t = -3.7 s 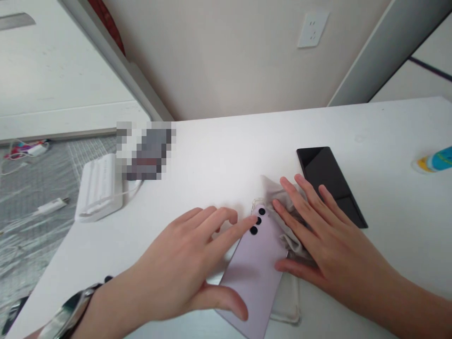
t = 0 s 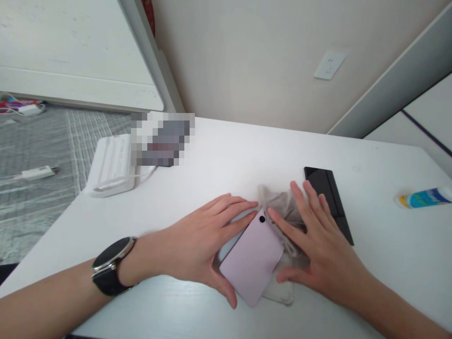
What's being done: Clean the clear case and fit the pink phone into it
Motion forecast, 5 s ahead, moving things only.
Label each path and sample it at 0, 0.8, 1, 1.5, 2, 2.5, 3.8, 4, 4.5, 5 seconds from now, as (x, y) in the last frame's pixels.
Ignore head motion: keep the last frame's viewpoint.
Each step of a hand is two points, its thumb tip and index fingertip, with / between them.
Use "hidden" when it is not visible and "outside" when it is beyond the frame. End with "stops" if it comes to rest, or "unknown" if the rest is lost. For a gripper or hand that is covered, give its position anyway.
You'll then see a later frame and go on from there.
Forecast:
pink phone: (254, 254) (255, 255) (253, 256) (252, 256) (254, 255) (263, 246) (266, 241) stops
gray cleaning cloth: (284, 221) (282, 220) (283, 222) (276, 233) (279, 227) (276, 233) (264, 252) (281, 229) (273, 245) (271, 243)
left hand: (236, 321)/(263, 220) (236, 318)/(264, 220) (235, 319)/(262, 221) (236, 319)/(257, 224) (236, 315)/(261, 220) (241, 291)/(257, 226) (246, 288)/(243, 246) (247, 285)/(242, 245) (246, 287)/(240, 246) (246, 282)/(243, 244)
right hand: (273, 277)/(270, 212) (270, 274)/(266, 219) (271, 275)/(266, 216) (272, 299)/(263, 224) (267, 278)/(266, 216) (272, 276)/(263, 227) (274, 321)/(252, 250) (269, 291)/(265, 221) (276, 310)/(259, 239) (275, 290)/(260, 238)

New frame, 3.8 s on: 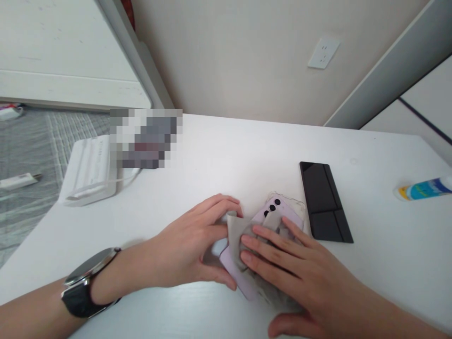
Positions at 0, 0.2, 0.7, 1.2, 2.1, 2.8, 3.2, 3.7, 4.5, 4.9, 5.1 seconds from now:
pink phone: (260, 245) (258, 247) (258, 248) (257, 247) (257, 247) (257, 248) (256, 247) (260, 244) (266, 231) (258, 245) (255, 253)
gray cleaning cloth: (258, 256) (276, 231) (268, 249) (266, 247) (288, 225) (286, 226) (285, 226) (265, 248) (250, 259) (263, 244) (272, 227)
left hand: (238, 299)/(235, 252) (239, 295)/(235, 250) (238, 298)/(233, 251) (239, 292)/(236, 249) (238, 293)/(237, 249) (239, 292)/(238, 247) (240, 291)/(237, 247) (238, 293)/(236, 247) (240, 288)/(241, 241) (240, 290)/(238, 251) (240, 293)/(234, 254)
right hand: (270, 332)/(245, 255) (264, 299)/(258, 223) (272, 319)/(253, 243) (271, 298)/(253, 242) (269, 276)/(272, 211) (270, 282)/(268, 214) (270, 279)/(268, 215) (276, 338)/(251, 261) outside/(240, 281) outside/(242, 246) (260, 292)/(252, 226)

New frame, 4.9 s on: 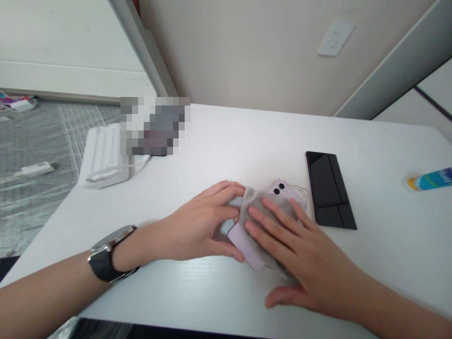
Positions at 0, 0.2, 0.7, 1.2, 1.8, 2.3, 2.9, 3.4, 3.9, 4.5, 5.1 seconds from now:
pink phone: (263, 227) (260, 234) (265, 220) (259, 229) (266, 223) (263, 219) (276, 215) (270, 228) (277, 226) (270, 227) (269, 236)
gray cleaning cloth: (267, 226) (276, 211) (259, 235) (272, 213) (265, 234) (282, 200) (263, 220) (304, 201) (264, 267) (281, 230) (282, 238)
left hand: (246, 266)/(243, 233) (245, 268)/(240, 235) (242, 280)/(238, 236) (246, 273)/(236, 233) (248, 244)/(252, 218) (248, 231)/(252, 209) (249, 230)/(252, 209) (253, 242)/(249, 221) (270, 259)/(261, 241) stops
right hand: (262, 313)/(247, 227) (264, 269)/(258, 209) (260, 267)/(243, 230) (263, 233)/(247, 211) (250, 262)/(246, 220) (260, 229)/(259, 200) (256, 239)/(252, 208) (295, 224)/(301, 204) (282, 277)/(253, 250) (301, 249)/(268, 220) (299, 252)/(263, 233)

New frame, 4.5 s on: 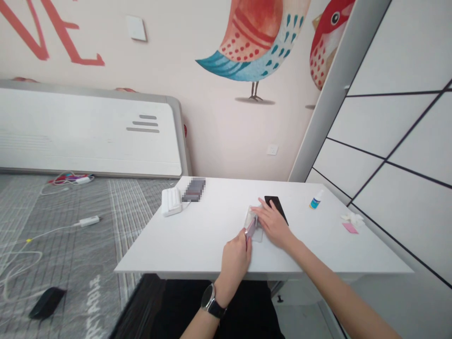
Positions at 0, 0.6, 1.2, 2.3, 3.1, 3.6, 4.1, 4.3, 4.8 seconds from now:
pink phone: (251, 224) (251, 230) (261, 228) (258, 223) (251, 217) (248, 222) (250, 220) hidden hidden
gray cleaning cloth: (252, 216) (253, 219) (268, 212) (260, 211) (252, 212) (250, 215) (253, 208) (246, 213) (250, 211)
left hand: (252, 240)/(248, 234) (253, 243)/(249, 234) (254, 247)/(256, 234) (248, 241)/(251, 231) (253, 225)/(249, 220) (253, 229)/(248, 226) stops
right hand: (259, 221)/(247, 213) (260, 224)/(246, 218) (272, 223)/(259, 212) (268, 219)/(254, 210) (255, 216)/(246, 205) (246, 217)/(244, 211) (245, 211)/(247, 206) (239, 214)/(241, 205) (240, 211)/(241, 202)

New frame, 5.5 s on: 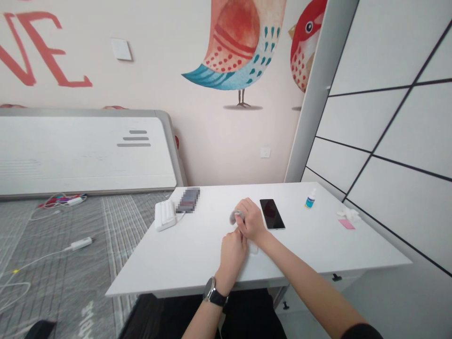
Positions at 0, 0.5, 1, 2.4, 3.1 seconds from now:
gray cleaning cloth: (237, 217) (236, 214) hidden (238, 239) (240, 238)
right hand: (229, 217)/(230, 210) (228, 210)/(228, 202) (229, 228)/(221, 230) (234, 217)/(234, 223) (241, 208)/(233, 215)

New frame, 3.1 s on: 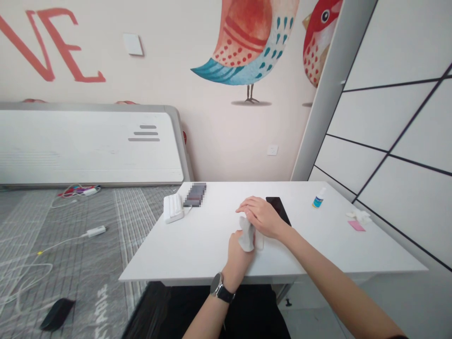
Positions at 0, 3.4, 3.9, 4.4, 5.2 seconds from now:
right hand: (248, 203)/(239, 210) (237, 199)/(240, 210) (233, 209)/(240, 215) (242, 206)/(237, 214) (243, 212)/(238, 215)

